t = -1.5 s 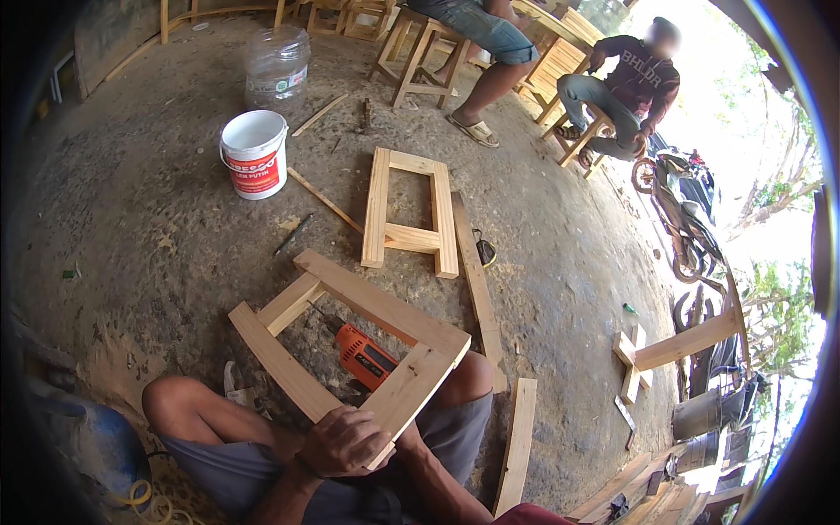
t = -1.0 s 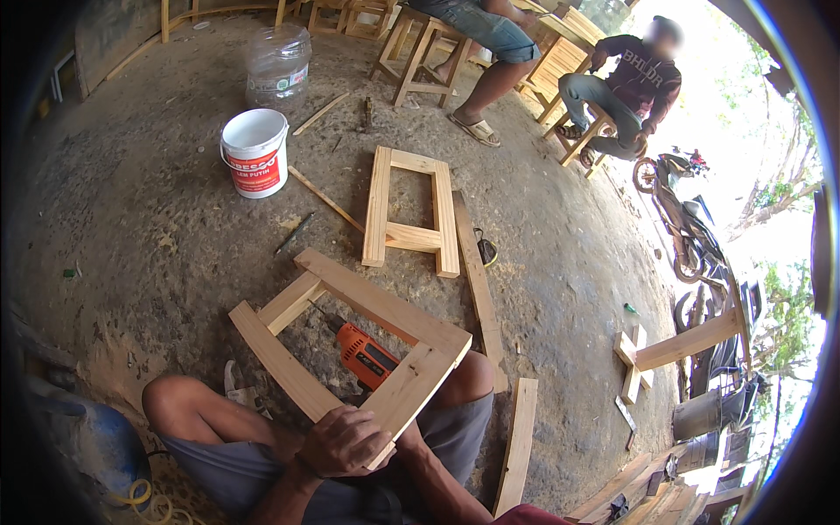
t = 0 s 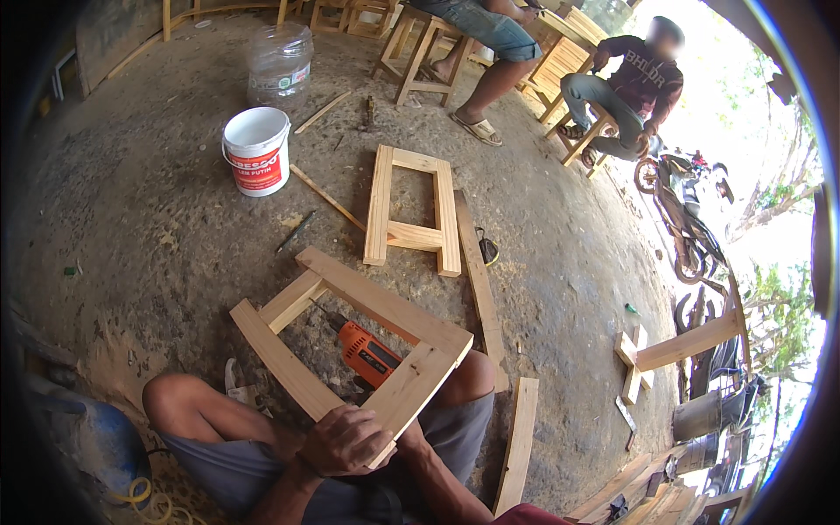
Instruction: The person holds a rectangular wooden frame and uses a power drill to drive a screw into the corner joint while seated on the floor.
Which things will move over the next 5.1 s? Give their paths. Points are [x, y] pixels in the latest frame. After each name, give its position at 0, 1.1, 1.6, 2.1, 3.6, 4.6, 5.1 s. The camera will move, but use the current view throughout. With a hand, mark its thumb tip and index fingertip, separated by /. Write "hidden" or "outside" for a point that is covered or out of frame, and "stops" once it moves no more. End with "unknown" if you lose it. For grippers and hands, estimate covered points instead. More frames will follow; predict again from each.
right hand: [384, 403]/[372, 394] [403, 389]/[378, 383] [400, 393]/[379, 384] unknown

